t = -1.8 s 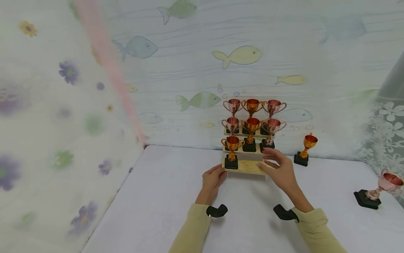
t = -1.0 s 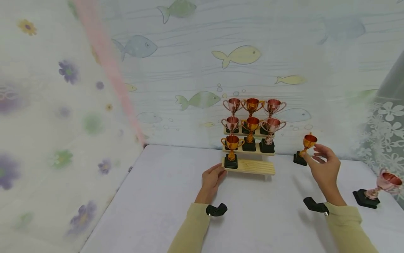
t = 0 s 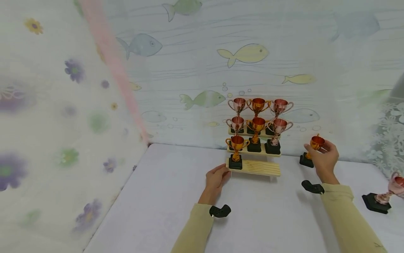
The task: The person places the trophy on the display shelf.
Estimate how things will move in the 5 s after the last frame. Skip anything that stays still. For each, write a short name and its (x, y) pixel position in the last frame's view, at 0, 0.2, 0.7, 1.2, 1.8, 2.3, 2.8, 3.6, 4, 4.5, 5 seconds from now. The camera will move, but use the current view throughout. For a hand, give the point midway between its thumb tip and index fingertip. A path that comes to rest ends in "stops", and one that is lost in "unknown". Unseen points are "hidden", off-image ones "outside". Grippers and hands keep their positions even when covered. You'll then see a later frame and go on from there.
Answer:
gold trophy with black base: (312, 151) (312, 152) (313, 154) (316, 158) (313, 160) (308, 162) (290, 159) (261, 157) (257, 154) stops
right hand: (313, 142) (313, 141) (313, 143) (317, 146) (314, 149) (310, 152) (294, 149) (263, 148) (257, 144) stops

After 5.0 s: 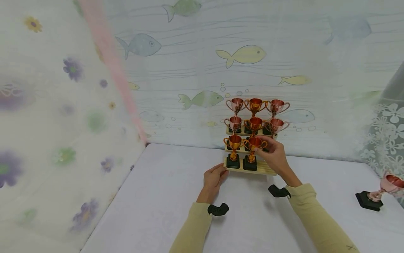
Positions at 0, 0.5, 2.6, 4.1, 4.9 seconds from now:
rose-pink trophy with black base: (381, 192) (381, 192) (382, 192) (375, 190) (335, 181)
right hand: (253, 143) (253, 143) (401, 180) (389, 178) (338, 170)

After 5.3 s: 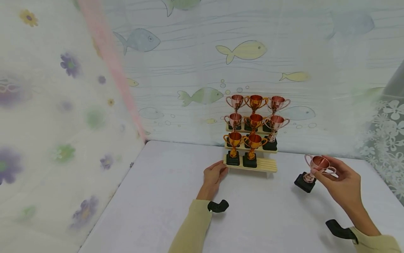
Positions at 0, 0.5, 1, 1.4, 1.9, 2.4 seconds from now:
rose-pink trophy with black base: (313, 174) (290, 165) (278, 154) (275, 153) (273, 153) hidden
right hand: (317, 164) (294, 156) (280, 146) (275, 144) (272, 143) unknown

